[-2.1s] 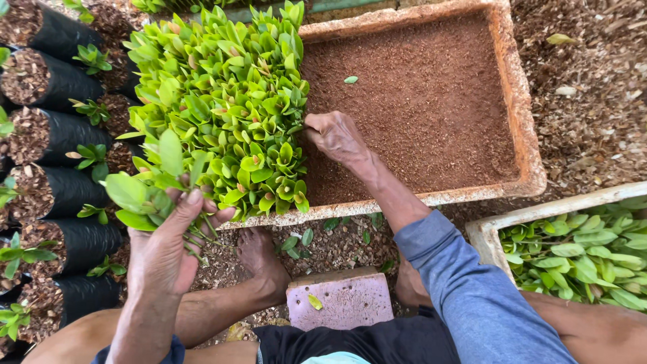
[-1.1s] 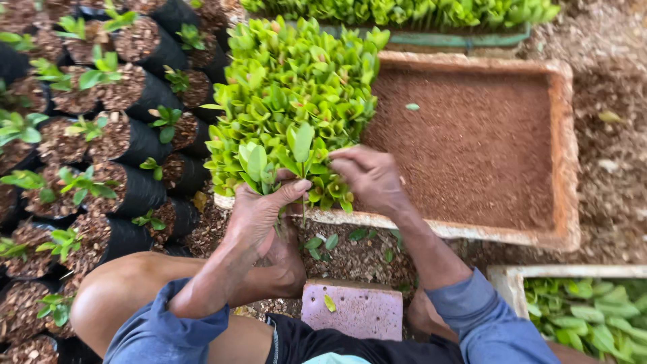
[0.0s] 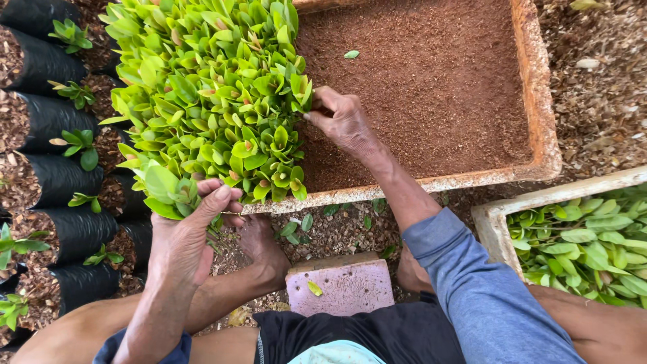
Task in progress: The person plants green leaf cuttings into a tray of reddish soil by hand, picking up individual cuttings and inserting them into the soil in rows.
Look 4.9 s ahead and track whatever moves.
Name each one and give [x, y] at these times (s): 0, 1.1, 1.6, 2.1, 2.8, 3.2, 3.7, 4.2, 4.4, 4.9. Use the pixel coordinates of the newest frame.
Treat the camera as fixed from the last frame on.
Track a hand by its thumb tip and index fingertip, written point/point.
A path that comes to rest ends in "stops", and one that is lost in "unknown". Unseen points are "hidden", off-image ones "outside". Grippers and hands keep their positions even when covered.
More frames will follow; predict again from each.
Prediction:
bunch of green leaf cuttings: [176, 194] [176, 188] [150, 186] [124, 193] [165, 181] [174, 183] [179, 189] [191, 191] [189, 192] [155, 195]
left hand: [228, 189]/[221, 187] [195, 174]/[221, 171] [179, 172]/[195, 160] [161, 178]/[171, 176] [194, 194]/[192, 177] [205, 199]/[204, 179] [219, 196]/[216, 179] [226, 184]/[227, 177] [228, 183]/[228, 181] [181, 176]/[187, 174]
right hand: [304, 116]/[305, 101] [307, 125]/[310, 120] [240, 215]/[232, 207] [285, 156]/[286, 155] [309, 127]/[307, 125] [310, 126]/[304, 131] [312, 128]/[311, 133] [315, 136]/[311, 139] [311, 132]/[301, 125] [244, 227]/[237, 227]

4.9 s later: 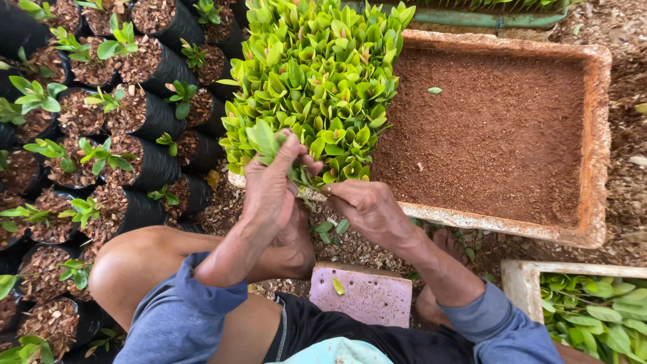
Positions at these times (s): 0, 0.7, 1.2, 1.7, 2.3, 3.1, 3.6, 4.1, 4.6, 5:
bunch of green leaf cuttings: [269, 146] [264, 141] [269, 142] [297, 156] [294, 158] [293, 159] [295, 159] [301, 162] [300, 166] [323, 171]
left hand: [297, 136]/[297, 138] [290, 136]/[292, 136] [296, 140]/[298, 141] [325, 157]/[322, 156] [326, 160]/[321, 154] [319, 163]/[319, 157] [321, 164]/[320, 158] [331, 167]/[329, 162] [333, 167]/[335, 164] [348, 178]/[340, 162]
right hand: [326, 196]/[318, 195] [388, 147]/[388, 140] [383, 153]/[381, 155] [382, 155]/[381, 155] [355, 161]/[350, 163] [388, 154]/[388, 146] [379, 152]/[378, 154] [376, 161]/[377, 164] [381, 152]/[379, 149] [331, 204]/[327, 198]

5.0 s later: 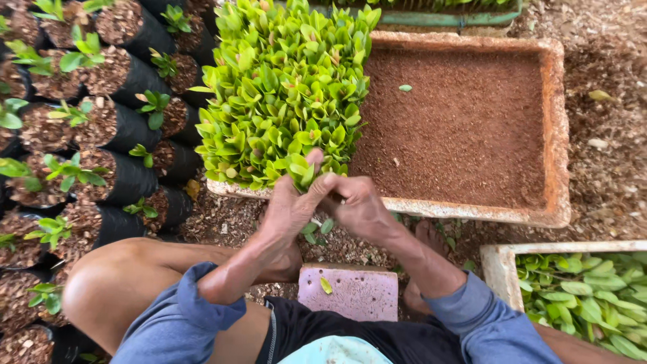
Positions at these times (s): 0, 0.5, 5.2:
bunch of green leaf cuttings: [302, 172] [370, 147] hidden
left hand: [328, 176]/[320, 163] [315, 174]/[299, 154] unknown
right hand: [312, 203]/[309, 197] [361, 162]/[359, 149] [598, 295]/[584, 291]

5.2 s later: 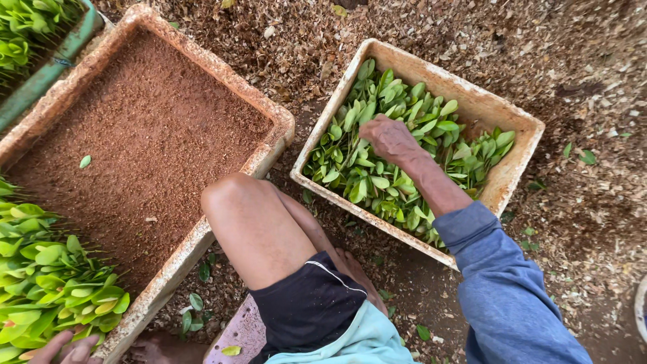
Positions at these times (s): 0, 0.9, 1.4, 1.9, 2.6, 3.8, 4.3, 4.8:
bunch of green leaf cuttings: hidden hidden [367, 100] [350, 183] [334, 173] [312, 190] [308, 190] [313, 187]
right hand: [370, 135]/[363, 140] [351, 139]/[352, 142] [387, 106]/[384, 101] [361, 224]/[354, 221] [372, 233]/[365, 227] [400, 143]/[394, 143] [395, 142]/[393, 144] [358, 192]/[350, 194]

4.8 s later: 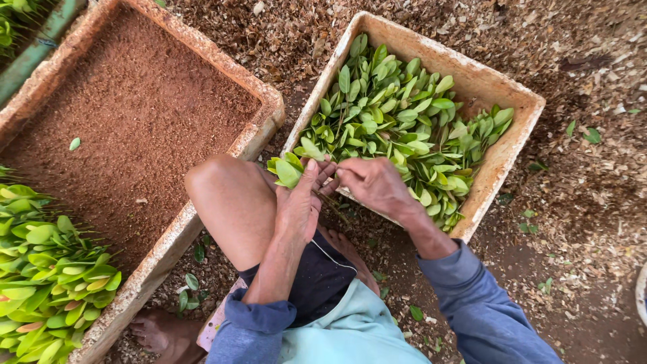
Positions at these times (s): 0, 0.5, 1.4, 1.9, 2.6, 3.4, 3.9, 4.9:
bunch of green leaf cuttings: [295, 168] [289, 167] [293, 167] [284, 163] [283, 161] [295, 159] [288, 159] [284, 158]
left hand: [315, 160]/[313, 157] [311, 163]/[313, 163] [318, 160]/[320, 159] [308, 157]/[314, 159] [297, 155]/[303, 166] [306, 155]/[315, 164] [301, 154]/[310, 162] [314, 165]/[304, 167]
right hand: [342, 173]/[334, 175] [356, 120]/[354, 120] [351, 162]/[347, 160] [348, 188]/[342, 177] [466, 161]/[465, 153] [323, 107]/[345, 85] [356, 107]/[366, 88] [339, 109]/[331, 114]

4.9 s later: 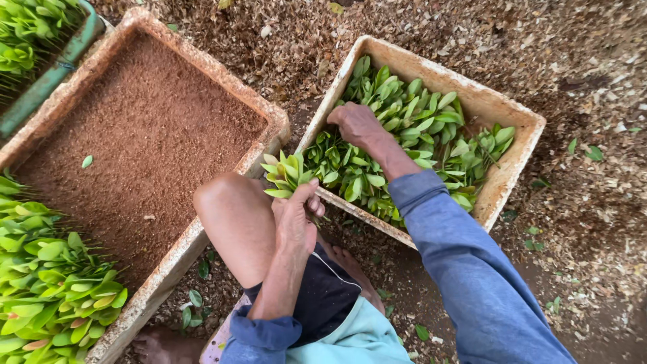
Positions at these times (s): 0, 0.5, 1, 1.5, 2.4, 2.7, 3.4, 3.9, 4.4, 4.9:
bunch of green leaf cuttings: [288, 175] [291, 176] [302, 181] [309, 180] [308, 182] [310, 181] [322, 178] [286, 179] [307, 184] [294, 182]
left hand: [317, 182]/[307, 184] [311, 176]/[316, 183] [327, 185]/[315, 176] [327, 185]/[322, 186] [327, 187]/[325, 190] [328, 188]/[326, 191] [346, 189]/[337, 190] [307, 183]/[307, 186] [327, 198]/[323, 199] [314, 188]/[311, 195]
right hand: [342, 126]/[334, 131] [355, 114]/[355, 113] [348, 202]/[340, 200] [453, 165]/[452, 165] [454, 158]/[468, 149] [483, 161]/[497, 147] [345, 227]/[338, 205] [412, 191]/[398, 179] [359, 197]/[354, 186] [361, 224]/[357, 220]

